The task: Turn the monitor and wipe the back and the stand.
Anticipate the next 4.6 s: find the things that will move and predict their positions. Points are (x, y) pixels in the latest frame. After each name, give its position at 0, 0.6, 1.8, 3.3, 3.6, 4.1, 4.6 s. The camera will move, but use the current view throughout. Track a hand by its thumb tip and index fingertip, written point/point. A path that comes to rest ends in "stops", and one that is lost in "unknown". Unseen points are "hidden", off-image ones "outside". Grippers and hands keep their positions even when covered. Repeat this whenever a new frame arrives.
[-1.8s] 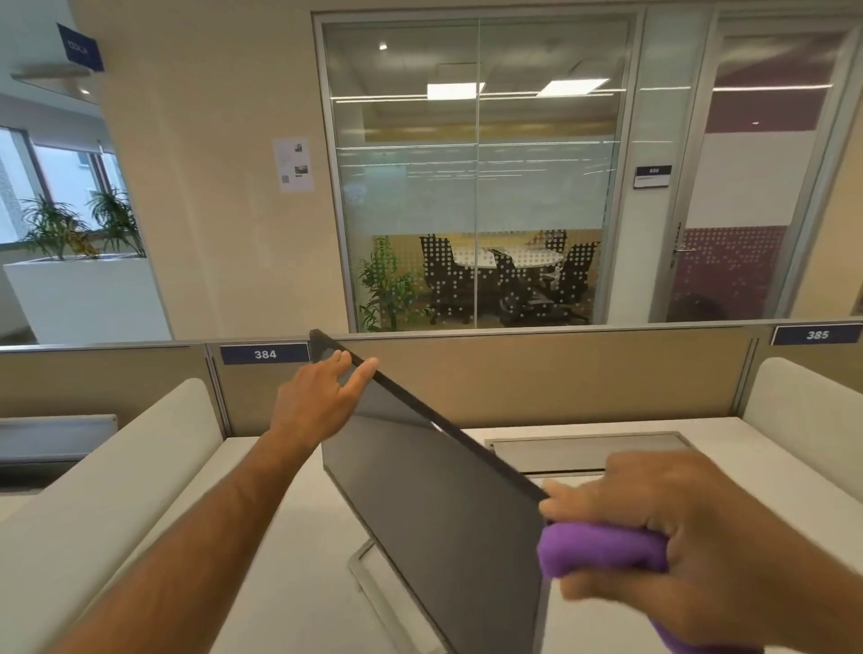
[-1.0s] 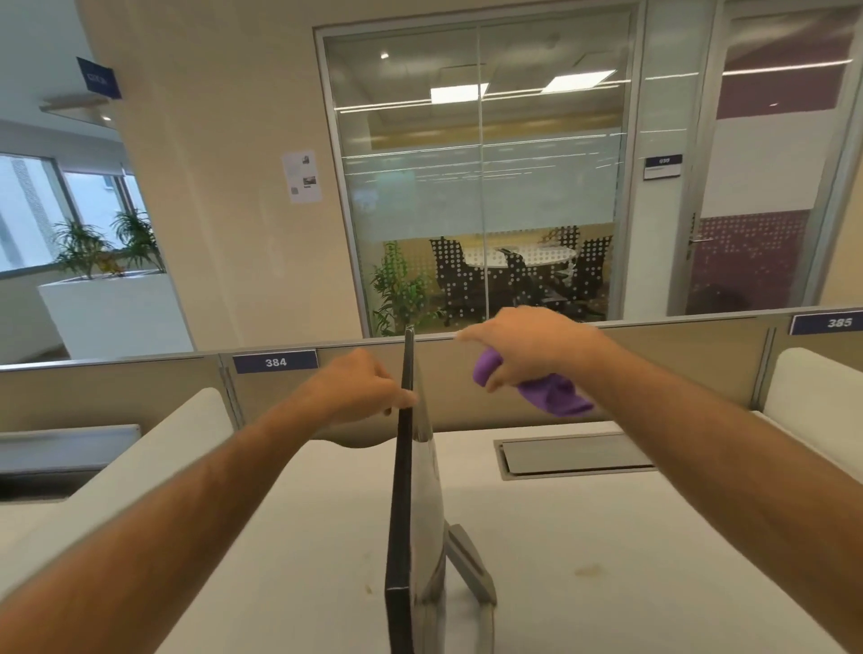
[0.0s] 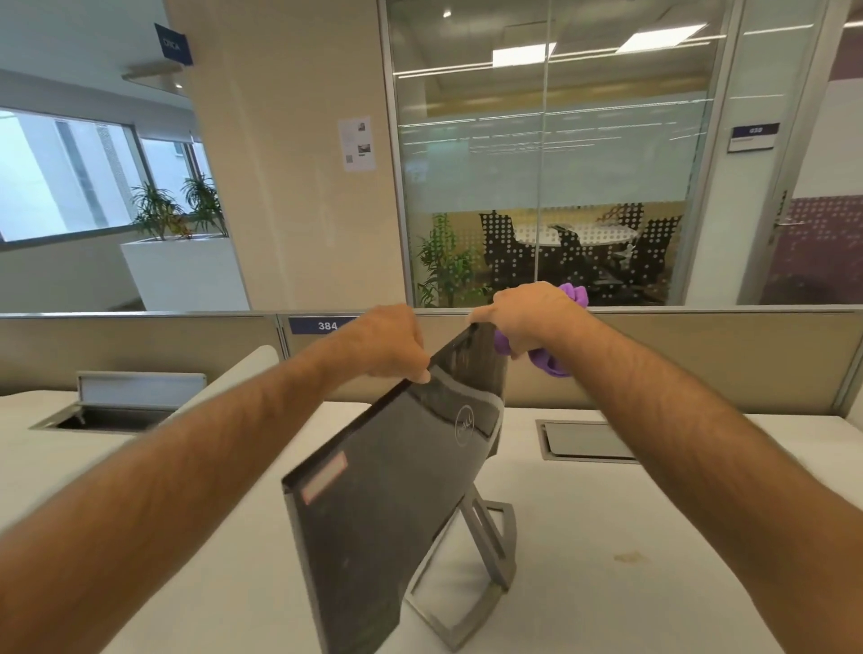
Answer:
black Dell monitor: (418, 465) (423, 430) (421, 426) stops
purple cloth: (546, 348) (548, 359) (545, 331) (567, 375) (566, 374) (572, 369) (535, 383)
left hand: (425, 373)/(415, 370) (373, 351)/(386, 344) (367, 340)/(379, 341) (247, 368)/(251, 350) (248, 366)/(253, 350) (251, 366)/(254, 350) (257, 365)/(259, 350)
right hand: (515, 348)/(469, 315) (520, 365)/(489, 329) (501, 299)/(510, 290) (556, 376)/(575, 344) (558, 382)/(571, 346) (561, 388)/(587, 346) (546, 405)/(547, 358)

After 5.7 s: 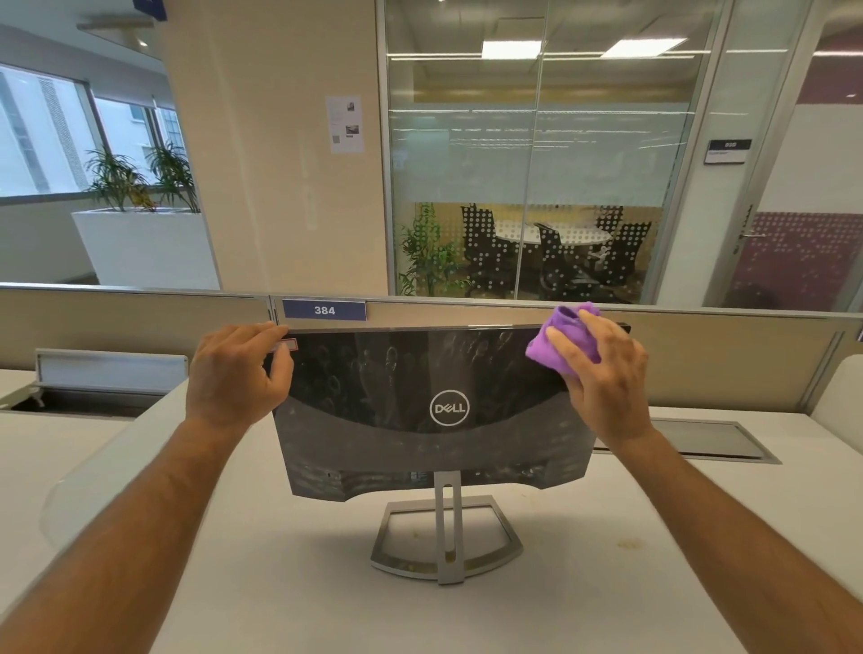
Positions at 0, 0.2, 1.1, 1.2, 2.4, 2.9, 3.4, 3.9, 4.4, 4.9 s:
purple cloth: (560, 338) (527, 373) (497, 366) (511, 335) (444, 350) (434, 334) (406, 355) (388, 339) (353, 351) (341, 345)
left hand: (284, 346)/(281, 331) (284, 347)/(280, 332) (279, 346)/(280, 330) (276, 344)/(280, 330) (268, 335)/(275, 329) (256, 318)/(271, 325) (252, 314)/(273, 321) stops
right hand: (557, 372)/(562, 323) (543, 406)/(514, 372) (513, 383)/(493, 353) (514, 363)/(508, 323) (459, 385)/(434, 351) (440, 386)/(418, 348) (425, 391)/(392, 361) (395, 386)/(365, 357) (367, 384)/(333, 358) (351, 390)/(315, 367)

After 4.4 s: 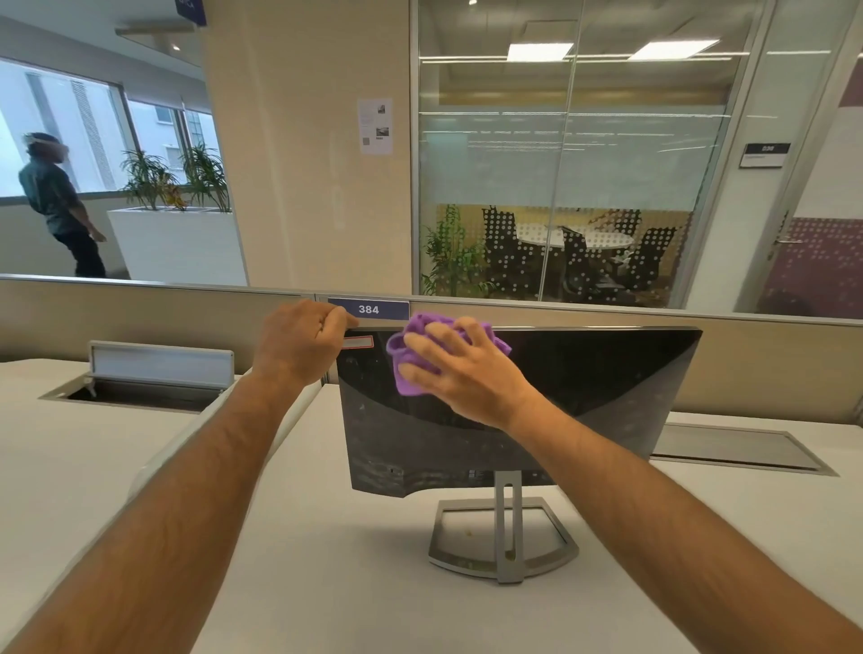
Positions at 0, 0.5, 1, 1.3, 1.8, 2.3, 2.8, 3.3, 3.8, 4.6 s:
purple cloth: (427, 349) (416, 343) (391, 367) (384, 377) (375, 354) (376, 394) (384, 392) (411, 392) (440, 384) (486, 380)
left hand: (340, 307)/(345, 319) (340, 305)/(348, 323) (337, 305)/(349, 323) (335, 304)/(351, 323) (334, 301)/(351, 324) (337, 305)/(350, 323) (341, 308)/(349, 327) (344, 310)/(345, 325) (351, 314)/(345, 337) (361, 324)/(351, 350)
right hand: (440, 382)/(409, 355) (424, 388)/(392, 364) (408, 403)/(373, 382) (396, 409)/(362, 389) (380, 399)/(351, 376) (384, 438)/(354, 426) (401, 432)/(365, 410) (429, 441)/(392, 422) (456, 424)/(421, 400) (498, 427)/(467, 398)

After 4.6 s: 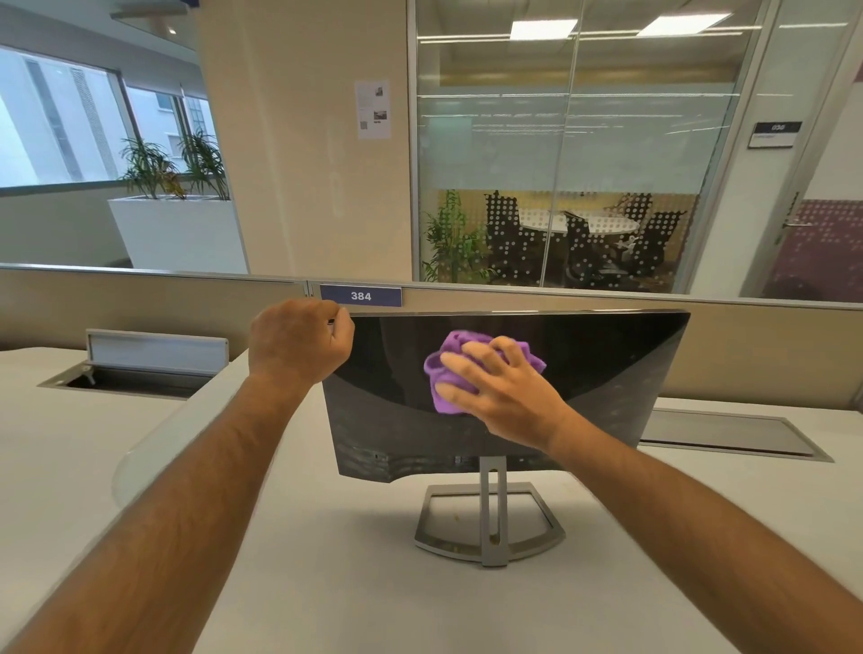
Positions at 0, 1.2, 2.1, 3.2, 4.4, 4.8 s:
purple cloth: (468, 365) (522, 387) (562, 387) (600, 391) (650, 391) (650, 394)
left hand: (338, 309)/(328, 335) (393, 335)/(374, 312) (396, 327)/(376, 309) (401, 320)/(375, 307) stops
right hand: (481, 413)/(448, 383) (538, 436)/(504, 403) (581, 443)/(548, 413) (618, 444)/(585, 407) (675, 439)/(650, 393) (676, 443)/(654, 395)

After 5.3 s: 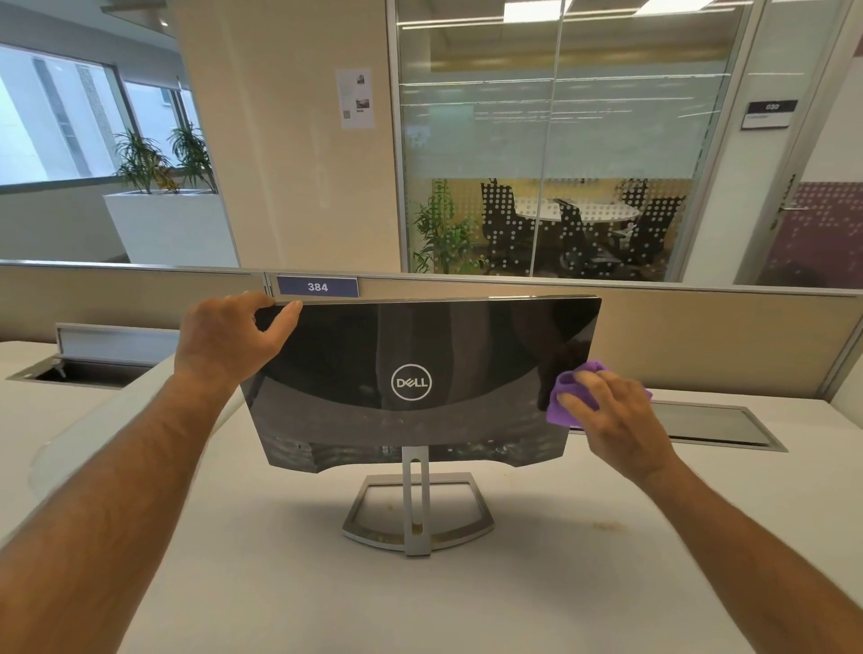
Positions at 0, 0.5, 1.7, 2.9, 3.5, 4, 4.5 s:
purple cloth: (573, 394) (568, 402) (533, 412) (527, 440) (494, 402) (475, 399) (455, 420)
right hand: (596, 450)/(571, 404) (590, 456)/(571, 402) (550, 459)/(530, 409) (545, 501)/(518, 452) (503, 453)/(488, 409) (483, 451)/(461, 414) (463, 465)/(435, 433)

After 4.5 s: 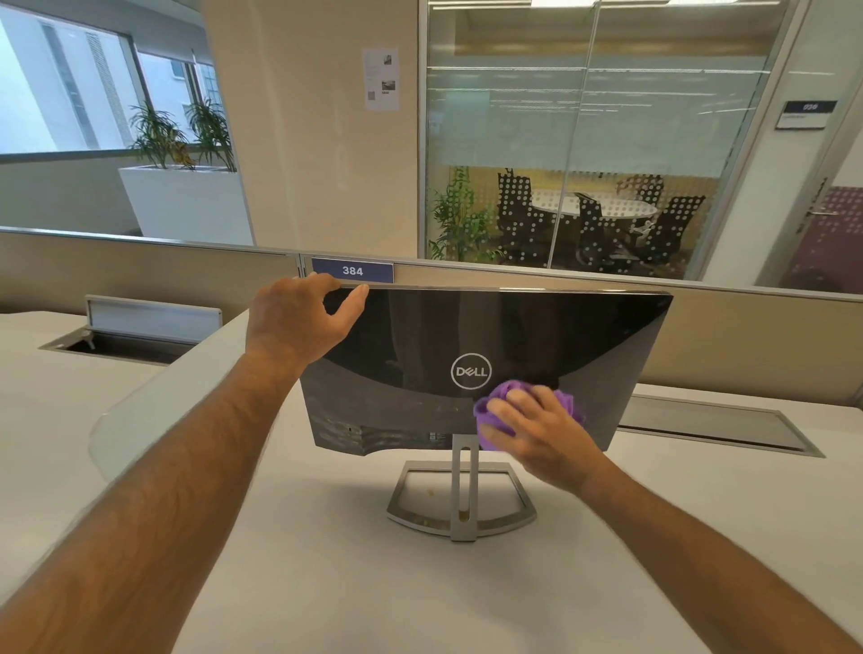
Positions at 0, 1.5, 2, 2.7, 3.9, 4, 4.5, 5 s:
black Dell monitor: (471, 372) (468, 372) (466, 372) (458, 371) (446, 370) stops
purple cloth: (510, 410) (464, 422) (438, 414) (402, 383) (355, 392) (344, 372) (338, 367) (333, 377)
left hand: (361, 291)/(338, 281) (360, 294)/(338, 280) (357, 284)/(335, 286) (352, 278)/(335, 288) stops
right hand: (517, 455)/(491, 422) (471, 468)/(440, 442) (442, 458)/(417, 428) (400, 434)/(377, 404) (341, 425)/(324, 399) (328, 409)/(313, 380) (316, 407)/(301, 378) (309, 411)/(295, 385)

